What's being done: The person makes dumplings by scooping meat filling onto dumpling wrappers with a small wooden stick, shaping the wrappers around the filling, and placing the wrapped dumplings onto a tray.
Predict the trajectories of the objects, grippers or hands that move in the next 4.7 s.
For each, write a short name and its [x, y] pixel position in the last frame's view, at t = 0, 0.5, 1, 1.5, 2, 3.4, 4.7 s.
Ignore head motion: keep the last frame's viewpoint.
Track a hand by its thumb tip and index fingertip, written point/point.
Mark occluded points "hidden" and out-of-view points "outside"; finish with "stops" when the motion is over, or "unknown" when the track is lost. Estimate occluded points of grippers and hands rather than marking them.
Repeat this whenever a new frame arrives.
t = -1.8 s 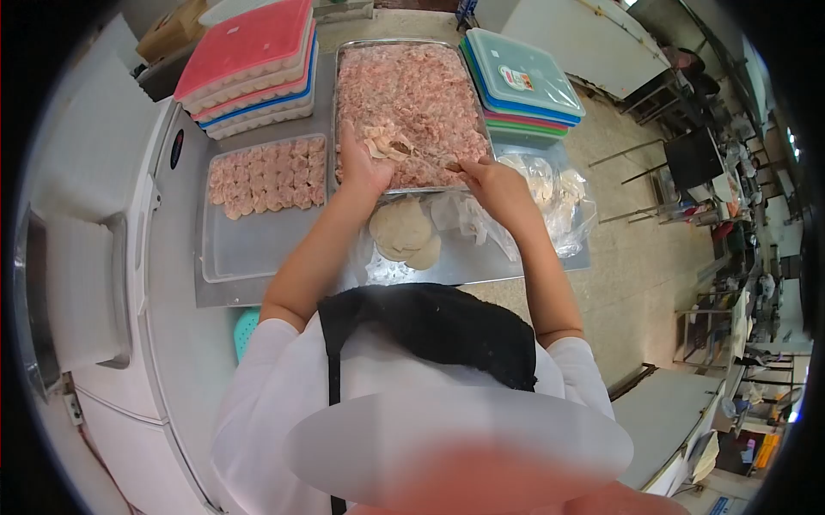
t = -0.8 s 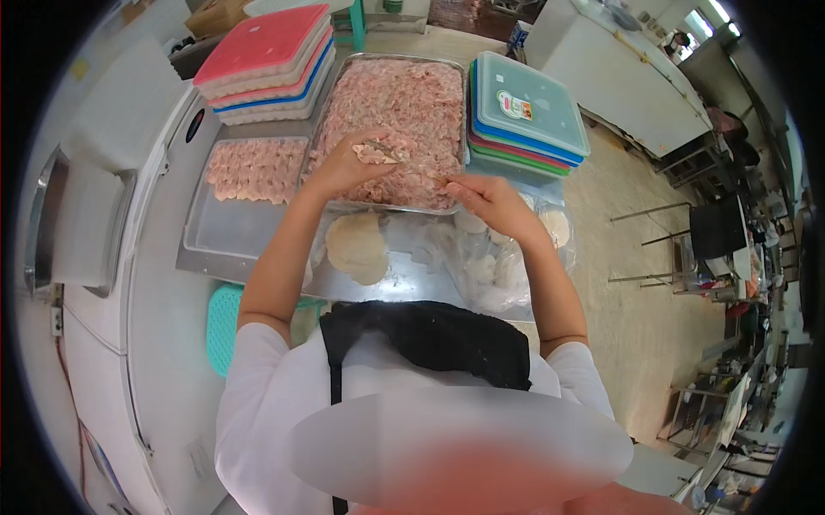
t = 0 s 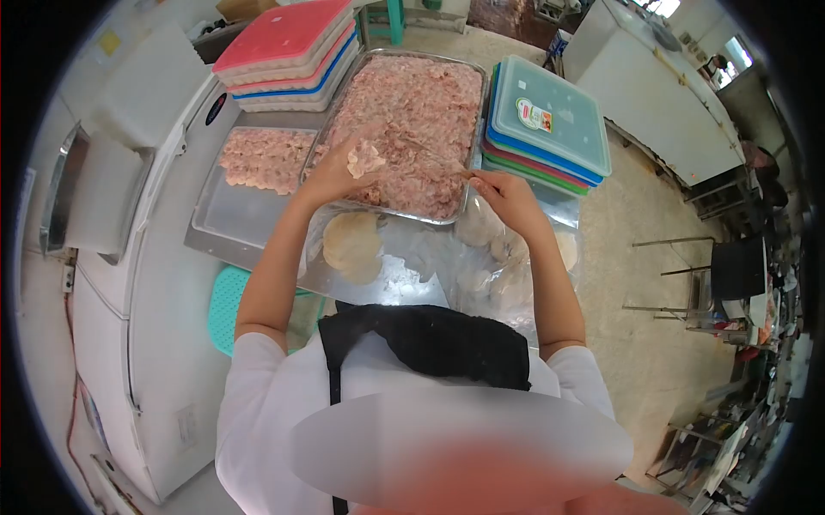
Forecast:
small wooden stick: [432, 158] [391, 178] [341, 195] [262, 166] [314, 193] [356, 204] [431, 146]
dumpling wrapper with meat filling: [365, 158] [364, 165] [319, 174] [238, 179] [203, 175] [218, 174] [222, 174]
left hand: [383, 169]/[381, 139] [375, 181]/[370, 153] [335, 198]/[340, 173] [246, 195]/[249, 173] [206, 188]/[203, 170] [225, 186]/[222, 167] [353, 247]/[354, 231]
right hand: [473, 183]/[466, 174] [433, 198]/[431, 187] [380, 220]/[375, 208] [285, 192]/[292, 179] [326, 216]/[333, 206] [351, 232]/[358, 226] [455, 168]/[458, 170]

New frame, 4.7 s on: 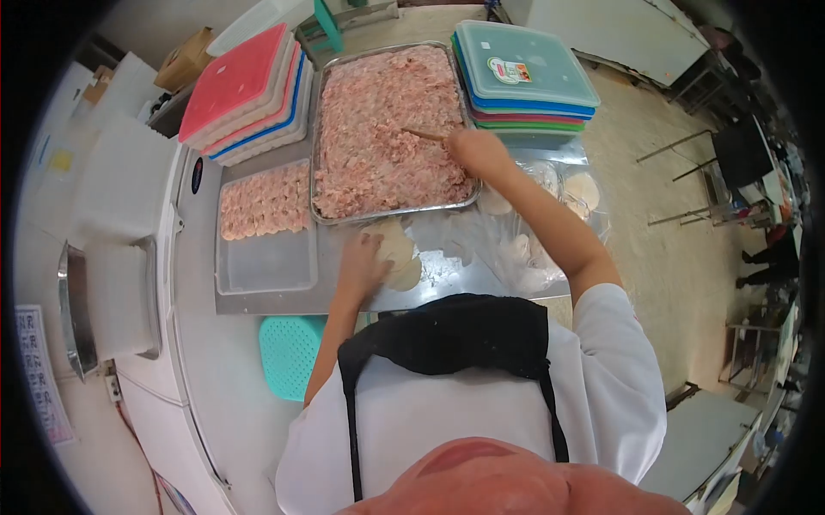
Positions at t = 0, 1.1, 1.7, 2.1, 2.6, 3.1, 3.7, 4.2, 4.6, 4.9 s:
small wooden stick: [425, 134] [403, 180] [435, 154] [402, 188] [401, 150] [401, 161] [437, 150] [407, 145] [438, 156] [385, 189]
dumpling wrapper with meat filling: [391, 247] [354, 221] [316, 189] [343, 193] [371, 157] [362, 159] [380, 145] [369, 156] [365, 174] [347, 191]
left hand: [387, 257]/[384, 241] [342, 224]/[337, 217] [304, 179]/[315, 169] [328, 185]/[341, 175] [332, 146]/[365, 134] [317, 146]/[350, 136] [400, 145]/[383, 110] [389, 162]/[377, 157] [392, 176]/[378, 148] [362, 202]/[357, 178]
right hand: [456, 147]/[459, 148] [423, 189]/[432, 189] [452, 175]/[460, 176] [410, 193]/[421, 196] [420, 169]/[418, 168] [447, 174]/[435, 162] [465, 160]/[459, 167] [458, 153]/[449, 147] [481, 165]/[470, 162] [434, 202]/[427, 189]

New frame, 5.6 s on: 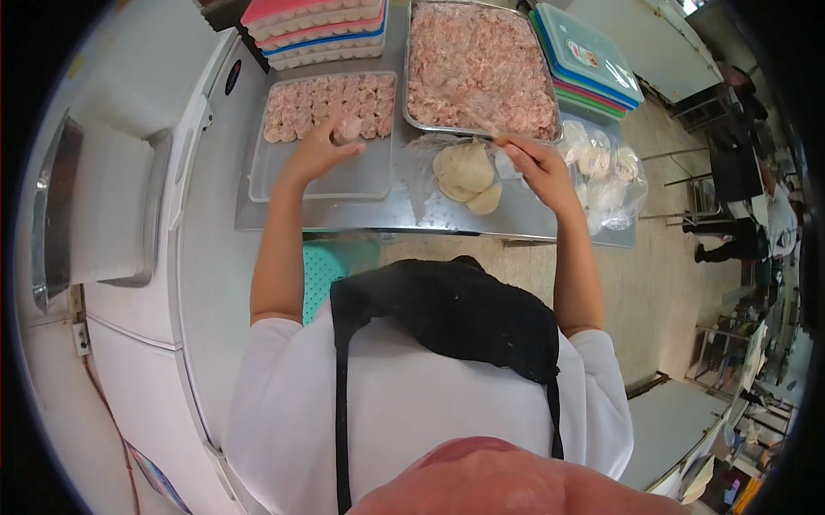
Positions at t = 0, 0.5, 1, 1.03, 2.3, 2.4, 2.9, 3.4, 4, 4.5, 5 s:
small wooden stick: [472, 118] [560, 160] [537, 127] [539, 126] [521, 85] [514, 84] [521, 34] [504, 77] [503, 76] [524, 22] [477, 36]
dumpling wrapper with meat filling: [347, 129] [381, 143] [385, 137] [385, 137] [379, 131] [381, 131] [380, 140] stops
left hand: [358, 147]/[346, 120] [388, 155]/[377, 121] [387, 141]/[375, 110] [386, 140]/[375, 110] [381, 136]/[371, 109] [379, 130]/[369, 107] [381, 152]/[376, 129] [362, 172]/[352, 153] [354, 138]/[341, 107] [485, 172]/[489, 160] [478, 171]/[481, 151]
right hand: [510, 151]/[502, 141] [568, 195]/[559, 188] [565, 160]/[555, 157] [566, 159]/[556, 156] [551, 110]/[542, 106] [546, 104]/[539, 100] [541, 49]/[542, 53] [527, 87]/[533, 88] [529, 83]/[535, 86] [544, 37]/[541, 37] [494, 43]/[487, 41]

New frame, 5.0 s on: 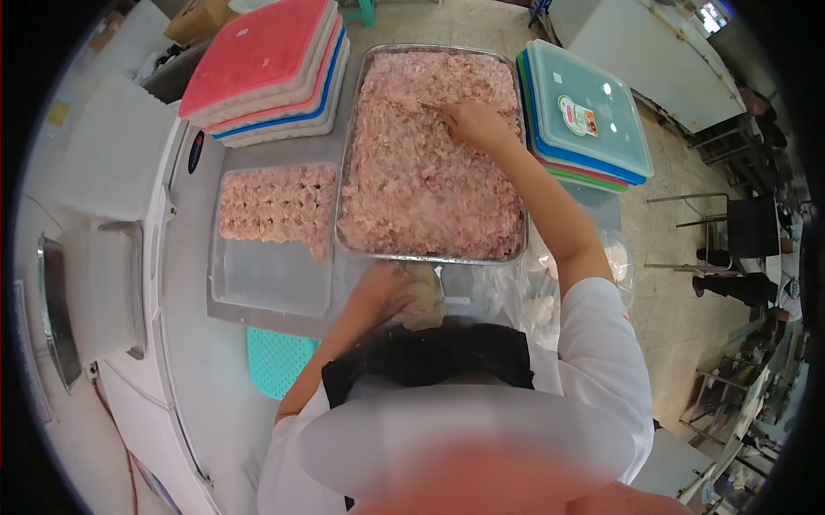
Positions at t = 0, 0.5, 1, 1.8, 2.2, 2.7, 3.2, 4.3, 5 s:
small wooden stick: [434, 108] [451, 172] [474, 182] [487, 174] [453, 180] [430, 239] [452, 191] [481, 208] [512, 186]
dumpling wrapper with meat filling: [414, 291] [414, 291] [409, 298] [410, 269] [397, 275] [379, 281] [377, 210] [403, 197] [403, 192]
left hand: [411, 301]/[416, 280] [409, 295]/[408, 286] [399, 292]/[395, 286] [403, 270]/[409, 255] [390, 280]/[393, 269] [375, 285]/[376, 276] [363, 213]/[370, 197] [349, 195]/[386, 171] [380, 188]/[402, 168]
right hand: [455, 117]/[447, 112] [481, 172]/[484, 167] [508, 185]/[515, 186] [526, 195]/[528, 195] [481, 197]/[492, 197] [440, 244]/[453, 240] [470, 211]/[471, 201] [514, 229]/[508, 217] [552, 205]/[552, 201]

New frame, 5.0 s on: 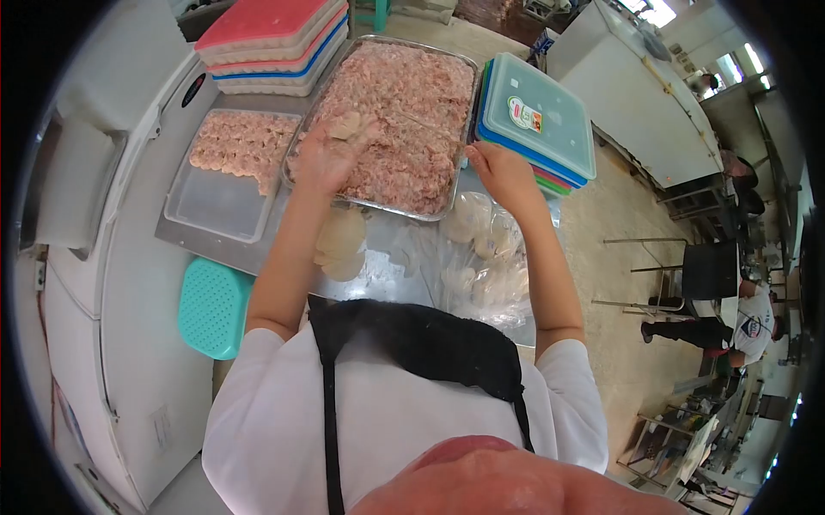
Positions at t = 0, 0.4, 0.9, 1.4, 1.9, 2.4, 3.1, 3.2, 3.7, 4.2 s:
small wooden stick: [436, 134] [462, 125] [450, 209] [414, 156] [418, 171] [428, 157] [338, 161] [290, 188] [339, 205] [375, 216]
dumpling wrapper with meat filling: [344, 127] [321, 133] [343, 154] [382, 151] [376, 163] [364, 154] [291, 171] [269, 177] [222, 194] [259, 180]
left hand: [325, 115]/[348, 107] [329, 149]/[327, 114] [358, 168]/[348, 138] [396, 179]/[398, 136] [385, 181]/[390, 148] [382, 168]/[380, 143] [308, 194]/[312, 158] [286, 201]/[287, 166] [222, 207]/[219, 187] [259, 186]/[254, 166]
right hand: [469, 152]/[473, 156] [487, 139]/[491, 143] [471, 213]/[485, 220] [451, 179]/[450, 168] [461, 185]/[456, 175] [469, 180]/[468, 172] [385, 195]/[387, 178] [331, 212]/[334, 193] [345, 237]/[346, 229] [376, 265]/[378, 254]

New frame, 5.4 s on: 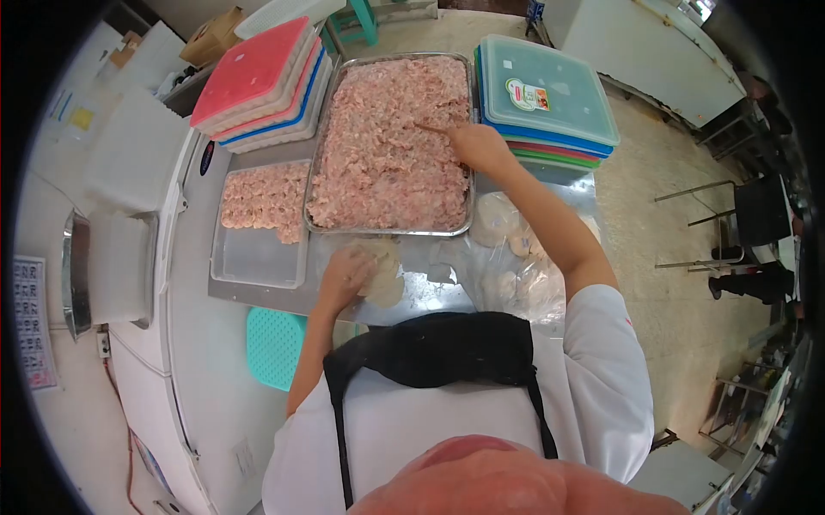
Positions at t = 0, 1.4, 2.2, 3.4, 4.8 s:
small wooden stick: [432, 129] [390, 185] [386, 182] [352, 194] [407, 164]
dumpling wrapper with meat filling: [374, 263] [345, 163] [351, 166] [346, 173] [369, 171]
left hand: [370, 267]/[370, 261] [314, 157]/[322, 147] [299, 159]/[337, 146] [288, 162]/[321, 151] [386, 183]/[374, 162]
right hand: [459, 140]/[461, 139] [402, 207]/[406, 198] [399, 199]/[403, 191] [374, 218]/[373, 206] [455, 183]/[452, 169]

